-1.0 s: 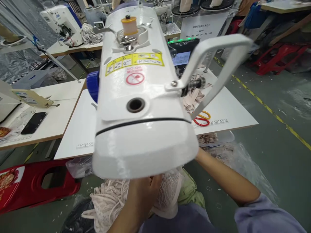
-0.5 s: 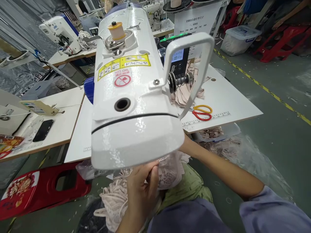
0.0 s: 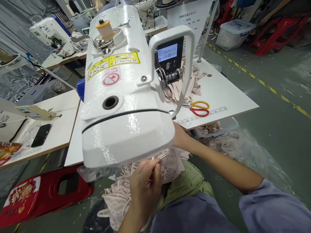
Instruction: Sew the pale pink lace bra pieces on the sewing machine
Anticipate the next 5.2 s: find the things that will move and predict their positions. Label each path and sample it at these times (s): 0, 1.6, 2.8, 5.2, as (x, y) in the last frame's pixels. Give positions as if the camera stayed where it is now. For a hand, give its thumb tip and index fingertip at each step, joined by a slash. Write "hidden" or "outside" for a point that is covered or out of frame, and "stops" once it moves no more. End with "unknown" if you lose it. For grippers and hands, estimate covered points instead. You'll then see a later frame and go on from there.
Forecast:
pale pink lace bra: (169, 165) (169, 168) (167, 164) (219, 202)
left hand: (156, 165)/(161, 161) (150, 160)/(146, 150) (143, 156)/(144, 151) unknown
right hand: (158, 133)/(157, 134) (165, 134)/(163, 134) (182, 158)/(181, 159) (216, 174)/(222, 184)

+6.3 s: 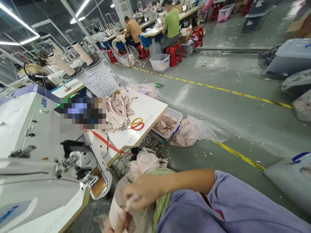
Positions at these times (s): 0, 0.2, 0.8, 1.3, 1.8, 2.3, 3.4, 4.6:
pale pink lace bra: (124, 206) (106, 220) (105, 209) (110, 204) (106, 204) (107, 202) (95, 216) (86, 210)
right hand: (130, 205)/(128, 199) (124, 186)/(125, 189) (115, 201)/(115, 207) (122, 200)/(123, 204) (120, 193)/(120, 191) (118, 197)/(118, 194) (92, 204)/(93, 206) (98, 183)/(97, 188)

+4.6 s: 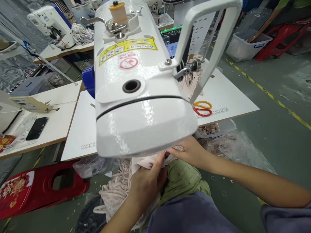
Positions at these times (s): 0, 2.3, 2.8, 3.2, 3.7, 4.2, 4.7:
pale pink lace bra: (148, 164) (143, 170) (149, 161) (170, 169) (163, 168) (165, 166) (167, 167)
left hand: (161, 166)/(163, 150) (165, 163)/(162, 145) (169, 167)/(149, 153) (182, 198)/(188, 183) (165, 167)/(165, 180) (166, 167)/(164, 179) (165, 168)/(162, 177)

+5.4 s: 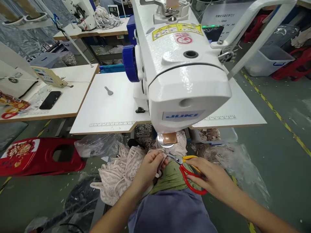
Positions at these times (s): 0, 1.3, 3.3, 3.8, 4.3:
red and yellow handled scissors: (186, 168) (203, 127) hidden hidden (209, 104)
pale pink lace bra: (160, 161) (167, 156) (158, 149) (154, 150) (161, 150)
left hand: (168, 154)/(167, 163) (163, 151)/(162, 159) (170, 159)/(168, 140) (168, 155)/(166, 141) (164, 158)/(159, 140)
right hand: (190, 171)/(184, 164) (204, 130)/(203, 123) unknown

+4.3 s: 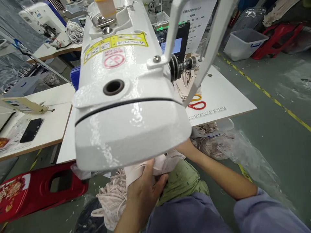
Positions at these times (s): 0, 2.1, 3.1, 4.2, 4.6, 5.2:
pale pink lace bra: (153, 166) (178, 167) (137, 207) (118, 193) stops
pale pink lace bra: hidden hidden hidden (198, 198) (197, 193) (197, 187)
pale pink bra strap: hidden hidden hidden hidden (185, 91) (188, 162)
left hand: (159, 173)/(151, 154) (182, 189)/(164, 169) (116, 225)/outside (177, 170)/(178, 171) unknown
right hand: (162, 131)/(160, 129) (189, 176)/(182, 177) (156, 201)/(153, 197) (202, 178)/(217, 175) (177, 91)/(179, 88) (193, 175)/(183, 170)

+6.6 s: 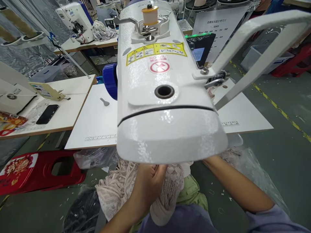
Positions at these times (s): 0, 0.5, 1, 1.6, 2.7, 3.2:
pale pink lace bra: (169, 191) (167, 193) (174, 179) (175, 173) (172, 173) (172, 175)
left hand: (165, 161)/(170, 158) (164, 161)/(170, 155) (164, 161)/(170, 159) (159, 166)/(164, 162) (159, 162)/(163, 155) (157, 160)/(162, 151)

